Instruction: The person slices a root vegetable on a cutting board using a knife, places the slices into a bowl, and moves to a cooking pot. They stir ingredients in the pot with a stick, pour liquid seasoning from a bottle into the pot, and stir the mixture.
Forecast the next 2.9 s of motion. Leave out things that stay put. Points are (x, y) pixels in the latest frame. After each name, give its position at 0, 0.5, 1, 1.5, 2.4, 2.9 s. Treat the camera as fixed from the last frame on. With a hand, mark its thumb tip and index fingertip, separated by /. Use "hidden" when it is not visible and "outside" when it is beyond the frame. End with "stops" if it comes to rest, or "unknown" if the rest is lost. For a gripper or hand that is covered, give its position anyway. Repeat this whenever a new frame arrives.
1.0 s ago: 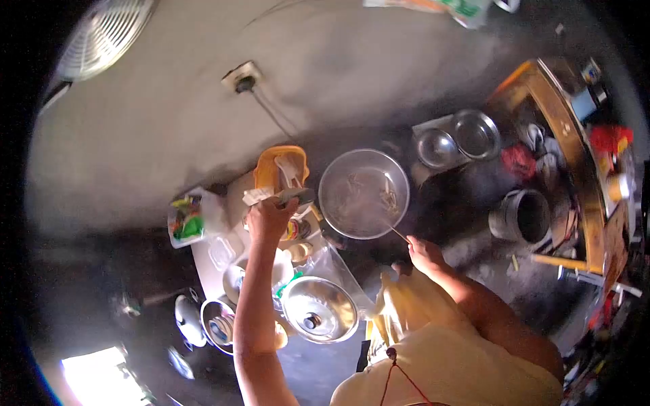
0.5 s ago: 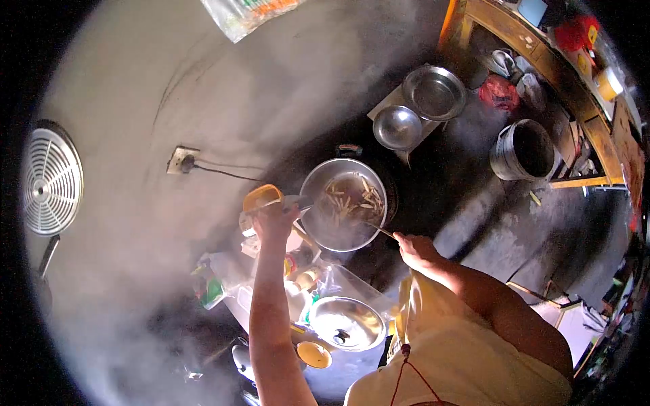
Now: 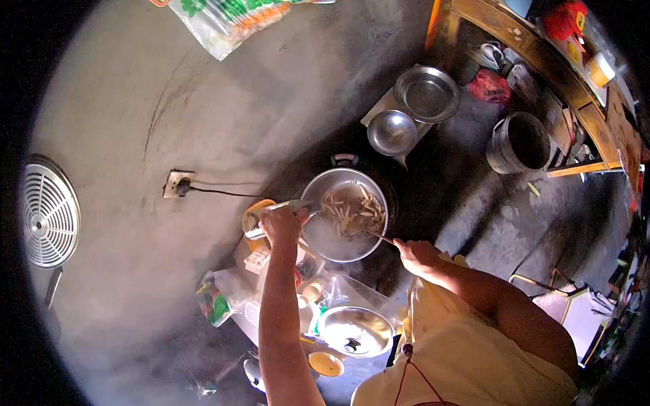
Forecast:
clear glass seasoning bottle: (272, 217) (274, 211) (278, 213) (235, 266) (257, 291) (274, 285)
thin stirring stick: (381, 238) (380, 238) (380, 225) (362, 234) (358, 229) (345, 245)
left hand: (303, 211)/(289, 214) (304, 208)/(291, 211) (291, 211)/(279, 216) (215, 281)/(223, 279) (249, 300)/(255, 294) (269, 292)/(276, 287)
right hand: (403, 250)/(399, 241) (403, 251)/(400, 244) (397, 238)/(394, 230) (372, 235)/(375, 235) (375, 233)/(368, 226) (361, 250)/(355, 243)

